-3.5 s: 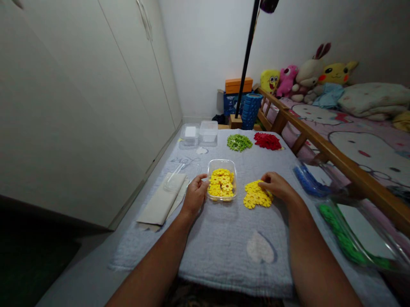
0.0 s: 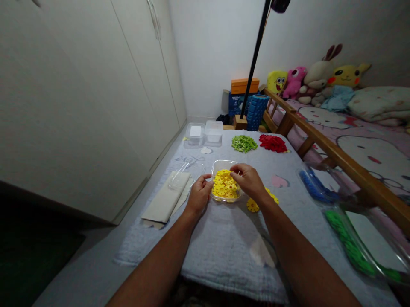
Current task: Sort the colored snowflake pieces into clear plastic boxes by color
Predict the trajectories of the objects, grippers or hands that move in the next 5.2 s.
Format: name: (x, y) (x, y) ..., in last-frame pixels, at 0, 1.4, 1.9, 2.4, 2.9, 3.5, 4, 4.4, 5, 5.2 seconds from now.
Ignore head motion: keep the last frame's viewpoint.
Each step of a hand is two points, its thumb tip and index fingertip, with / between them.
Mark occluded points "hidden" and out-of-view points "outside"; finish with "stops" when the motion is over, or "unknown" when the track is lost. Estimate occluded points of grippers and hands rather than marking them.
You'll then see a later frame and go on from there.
yellow snowflake piece: hidden hidden hidden (259, 186) (253, 175) hidden hidden hidden hidden hidden
right hand: (233, 173)/(230, 172) (246, 170)/(247, 169) (251, 169)/(250, 168) (259, 189)/(258, 185) (254, 175)/(253, 175) (242, 168)/(239, 169) (259, 189)/(260, 186) (257, 183)/(258, 185) (236, 187)/(235, 189) (245, 181)/(245, 186)

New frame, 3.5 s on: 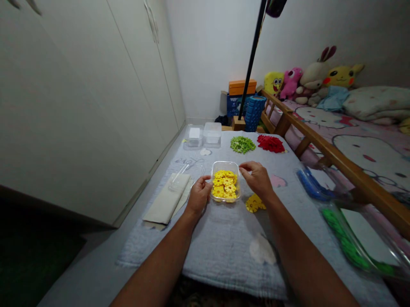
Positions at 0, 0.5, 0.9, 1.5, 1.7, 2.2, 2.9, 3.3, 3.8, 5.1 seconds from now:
right hand: (240, 169)/(237, 170) (258, 189)/(259, 186) (255, 183)/(257, 185) (235, 188)/(234, 189) (244, 182)/(244, 186) (256, 187)/(255, 187) (234, 189)/(226, 188) (233, 190)/(226, 193) (263, 192)/(260, 190) (251, 176)/(248, 173)

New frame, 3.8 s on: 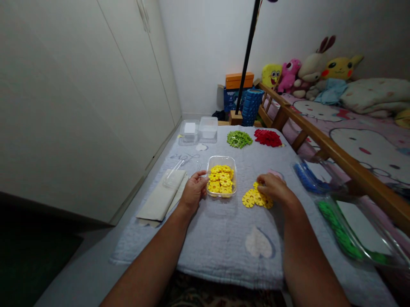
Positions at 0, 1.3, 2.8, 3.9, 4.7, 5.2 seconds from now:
right hand: (260, 186)/(256, 184) (247, 170)/(244, 167) (245, 200)/(246, 186) (237, 169)/(233, 168) (244, 181)/(245, 178) (248, 178)/(245, 175)

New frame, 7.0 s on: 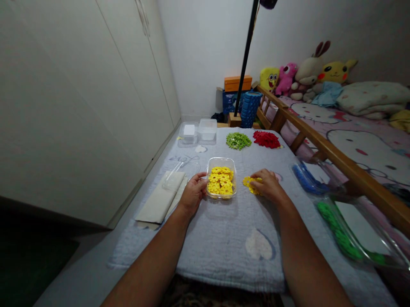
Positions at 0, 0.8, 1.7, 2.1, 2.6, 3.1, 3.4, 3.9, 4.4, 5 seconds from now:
yellow snowflake piece: (247, 182) (233, 176) hidden hidden hidden hidden hidden hidden hidden hidden
yellow snowflake piece: hidden hidden (246, 180) (239, 173) hidden hidden hidden hidden hidden hidden
yellow snowflake piece: hidden hidden hidden hidden hidden (263, 181) (260, 181) (246, 177) hidden hidden
right hand: (252, 182)/(250, 180) (237, 174)/(235, 173) (247, 181)/(247, 179) (245, 171)/(244, 169) (247, 172)/(243, 172) (264, 183)/(263, 181) (261, 179)/(260, 179) (250, 175)/(249, 173) (227, 182)/(224, 183) (260, 176)/(258, 176)

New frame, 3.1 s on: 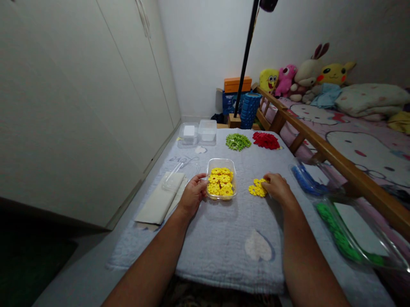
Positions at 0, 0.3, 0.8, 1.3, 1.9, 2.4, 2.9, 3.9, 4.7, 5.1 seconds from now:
yellow snowflake piece: (263, 182) (260, 182) (246, 178) hidden hidden hidden hidden hidden hidden hidden
yellow snowflake piece: hidden hidden hidden hidden (252, 184) (251, 186) (235, 174) hidden hidden hidden
yellow snowflake piece: hidden hidden hidden hidden hidden hidden hidden (257, 187) (247, 180) (234, 176)
right hand: (263, 184)/(262, 182) (261, 180)/(259, 180) (250, 176)/(249, 174) (226, 184)/(224, 185) (260, 177)/(257, 178) (252, 183)/(254, 184) (241, 176)/(241, 177) (255, 192)/(254, 187) (247, 175)/(248, 175) (238, 173)/(238, 172)

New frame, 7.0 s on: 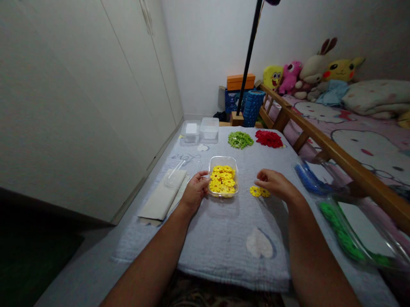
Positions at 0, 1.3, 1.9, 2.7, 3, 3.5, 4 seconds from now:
clear plastic lid: (177, 171) (177, 171) (177, 171) (177, 171) (177, 171) (177, 171) (186, 173)
yellow snowflake piece: (255, 191) (255, 191) (253, 189) (228, 166) hidden hidden hidden
left hand: (211, 179)/(208, 174) (211, 179)/(208, 174) (211, 179)/(208, 174) (211, 179)/(209, 174) (211, 179)/(208, 174) (210, 178)/(209, 174) (192, 182)/(192, 179)
right hand: (255, 182)/(256, 181) (236, 168)/(234, 168) (255, 193)/(254, 189) (232, 165)/(229, 166) (235, 167)/(232, 169) (241, 175)/(239, 178) (240, 177)/(237, 179)

